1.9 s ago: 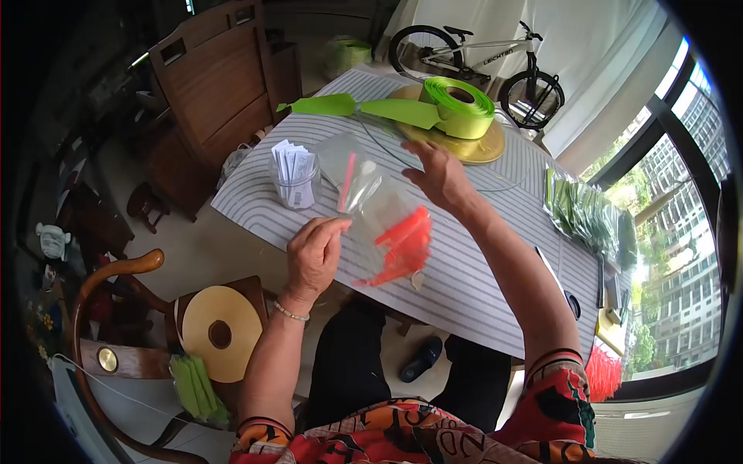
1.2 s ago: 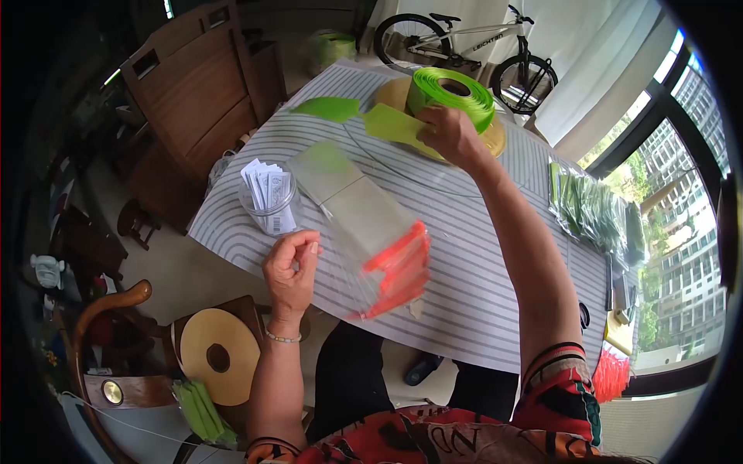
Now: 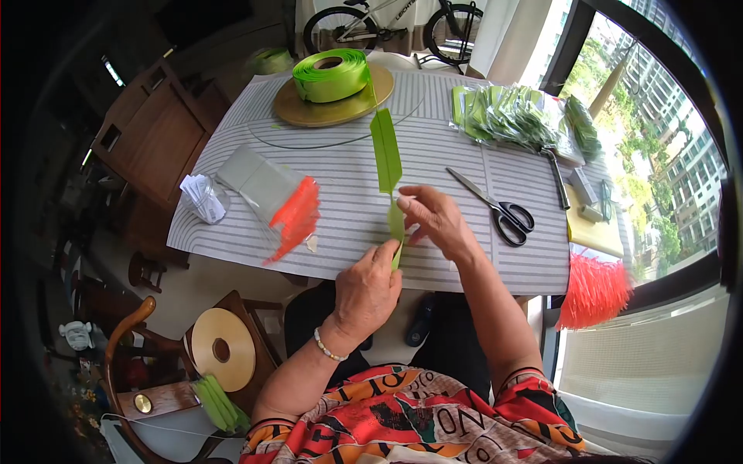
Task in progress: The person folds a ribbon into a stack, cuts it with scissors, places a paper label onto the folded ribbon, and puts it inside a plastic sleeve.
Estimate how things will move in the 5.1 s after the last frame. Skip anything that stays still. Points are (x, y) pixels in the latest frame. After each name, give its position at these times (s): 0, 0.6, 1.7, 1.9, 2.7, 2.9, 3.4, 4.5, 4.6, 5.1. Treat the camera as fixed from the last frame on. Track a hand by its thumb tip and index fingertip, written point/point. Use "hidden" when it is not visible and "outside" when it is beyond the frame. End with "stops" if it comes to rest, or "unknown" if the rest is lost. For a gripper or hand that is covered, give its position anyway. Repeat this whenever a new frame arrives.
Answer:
green notched ribbon strip: (395, 220) (387, 266) (387, 255) (385, 258) (290, 311) (313, 310) (367, 333) (302, 384) (284, 400) (301, 348)
green ribbon roll: (331, 74) (331, 74) (331, 74) (331, 74) (326, 78) (325, 83) (320, 97) (295, 115) (287, 123) (302, 108)
left hand: (397, 271)/(394, 243) (373, 264)/(378, 256) (402, 242)/(393, 264) (386, 240)/(391, 247) (270, 404)/(285, 400) (295, 355)/(307, 353) (344, 319)/(363, 317) (306, 392)/(333, 388) (288, 417)/(313, 409) (292, 355)/(307, 353)
right hand: (400, 200)/(401, 196) (392, 235)/(386, 222) (389, 290)/(393, 283) (364, 303)/(380, 283) (337, 210)/(335, 209) (378, 253)/(378, 252) (387, 362)/(390, 360) (374, 318)/(360, 310) (350, 274)/(332, 272) (362, 317)/(363, 320)

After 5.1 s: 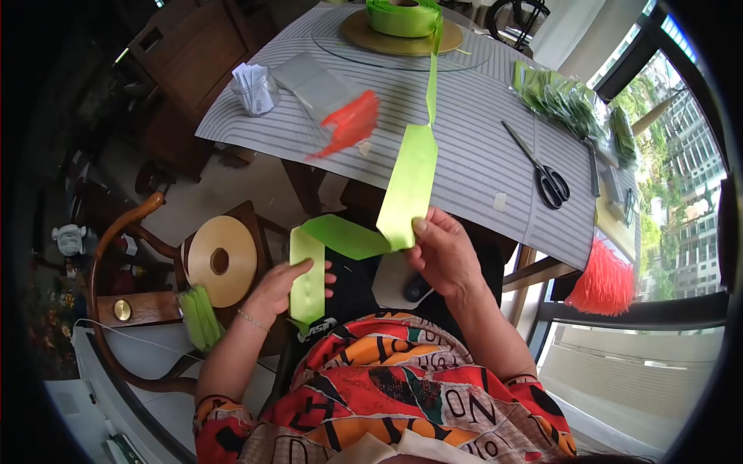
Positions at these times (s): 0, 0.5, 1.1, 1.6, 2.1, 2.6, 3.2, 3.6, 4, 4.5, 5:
green notched ribbon strip: (337, 244) (394, 255) (390, 259) (295, 308) (302, 276) (389, 255) (385, 259) (303, 301) (265, 327) (395, 253) (395, 259)
green ribbon roll: (402, 16) (406, 17) (406, 17) (421, 6) (405, 17) (405, 17) (405, 17) (419, 4) (410, 8) (406, 21) (406, 21)
left hand: (311, 263)/(325, 266) (392, 238)/(412, 246) (391, 242)/(415, 253) (298, 328)/(320, 327) (298, 268)/(314, 274) (385, 239)/(405, 246) (392, 244)/(413, 256) (307, 316)/(331, 317) (264, 342)/(282, 343) (386, 235)/(399, 238) (401, 248)/(413, 260)
right hand: (415, 220)/(414, 224) (401, 296)/(402, 297) (397, 297)/(394, 299) (390, 178)/(363, 177) (410, 217)/(407, 223) (396, 289)/(397, 295) (392, 294)/(390, 300) (398, 212)/(379, 204) (383, 148)/(380, 149) (414, 288)/(414, 288) (399, 296)/(399, 297)

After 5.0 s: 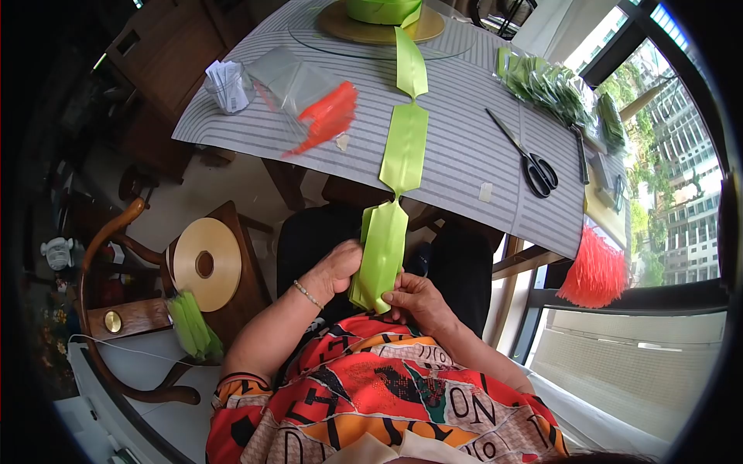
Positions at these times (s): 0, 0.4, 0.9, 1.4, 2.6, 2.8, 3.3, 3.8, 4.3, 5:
green notched ribbon strip: (378, 255) (382, 255) (363, 256) (364, 259) (366, 230) (367, 227) (371, 227) (373, 248) (367, 252) (358, 260)
left hand: (385, 244)/(398, 255) (372, 232)/(407, 243) (374, 256)/(387, 257) (381, 260)/(389, 256) (372, 253)/(368, 252) (370, 250)/(363, 248) (371, 255)/(362, 254) (381, 269)/(389, 258) (356, 240)/(388, 247) (347, 258)/(372, 246)
right hand: (385, 294)/(385, 295) (385, 294)/(385, 296) (406, 262)/(404, 257) (375, 221)/(368, 206) (395, 225)/(390, 205) (395, 225)/(392, 208) (389, 228)/(376, 206) (397, 217)/(380, 202) (435, 214)/(419, 207) (461, 191)/(453, 185)

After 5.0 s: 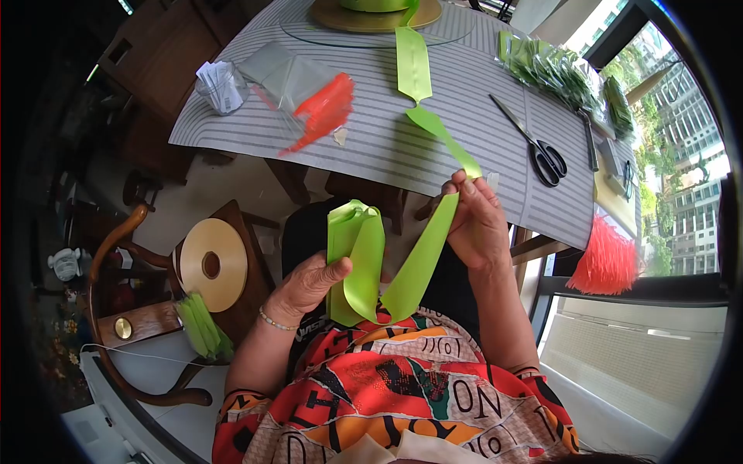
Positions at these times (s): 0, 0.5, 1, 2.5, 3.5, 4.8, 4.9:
green notched ribbon strip: (360, 261) (361, 280) (322, 309) (384, 257) (400, 265) (326, 245) (356, 241)
left hand: (348, 260)/(374, 244) (363, 292)/(388, 276) (328, 313)/(339, 318) (363, 223)/(380, 234) (411, 259)/(427, 260) (315, 232)/(334, 234) (347, 230)/(362, 229)
right hand: (466, 184)/(457, 178) (562, 39)/(548, 20) (531, 92)/(541, 108) (429, 293)/(423, 289) (399, 306)/(390, 306) (381, 265)/(376, 266) (384, 274)/(384, 277)

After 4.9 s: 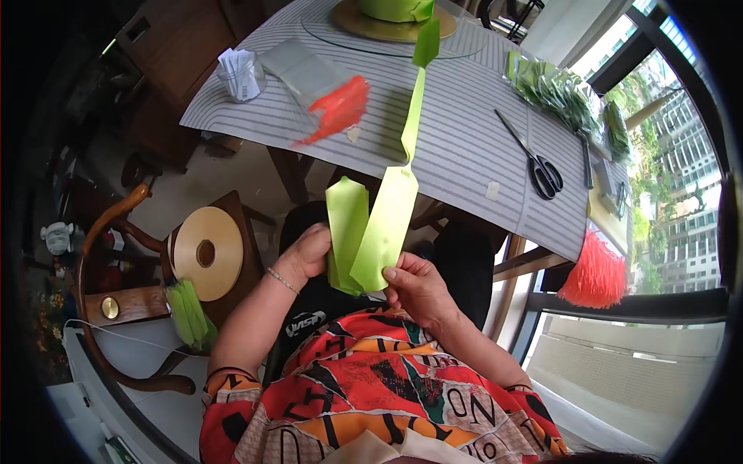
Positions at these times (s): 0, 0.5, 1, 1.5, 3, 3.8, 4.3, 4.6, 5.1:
green notched ribbon strip: (360, 235) (379, 244) (381, 243) (372, 213) (390, 209) (402, 215) (393, 209) (390, 206) (388, 204)
left hand: (351, 224)/(366, 226) (378, 233)/(391, 242) (377, 225)/(402, 235) (390, 225)/(412, 210) (399, 208)/(409, 212) (410, 210)/(429, 215) (403, 209)/(414, 209) (399, 209)/(408, 214) (396, 209)/(402, 216)
right hand: (387, 267)/(386, 271) (383, 283)/(382, 286) (381, 285)/(382, 289) (456, 224)/(435, 220) (408, 164)/(398, 156) (416, 164)/(414, 142) (414, 173)/(412, 139) (422, 178)/(409, 145) (421, 178)/(412, 161)

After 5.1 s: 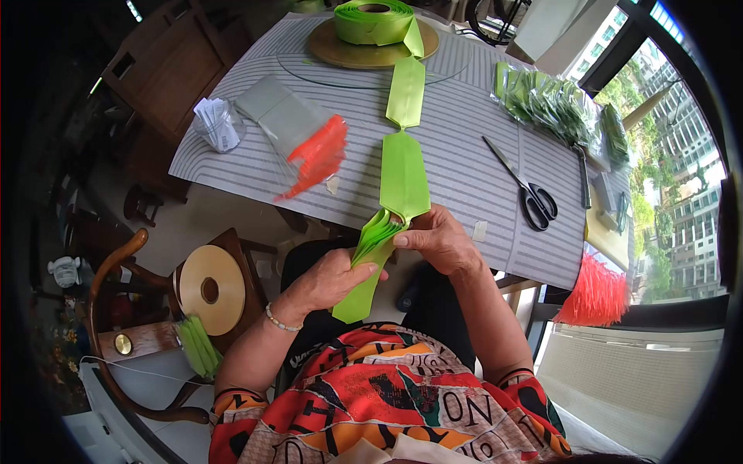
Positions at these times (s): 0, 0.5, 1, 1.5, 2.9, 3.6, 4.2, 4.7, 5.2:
green notched ribbon strip: (367, 264) (370, 279) (372, 281) (373, 275) (372, 281) (368, 278) (345, 263) (346, 247) (345, 247)
left hand: (376, 268)/(384, 269) (336, 231)/(401, 252) (355, 236)/(399, 249) (369, 253)/(394, 255) (385, 276)/(405, 272) (380, 277)/(389, 277) (349, 272)/(348, 259) (349, 229)/(374, 220) (350, 231)/(371, 221)
right hand: (395, 241)/(387, 220) (401, 237)/(395, 220) (401, 241)/(396, 223) (396, 243)/(396, 225) (393, 240)/(384, 221) (388, 237)/(376, 231) (357, 220)/(344, 225) (376, 293)/(355, 261) (354, 302)/(349, 271)

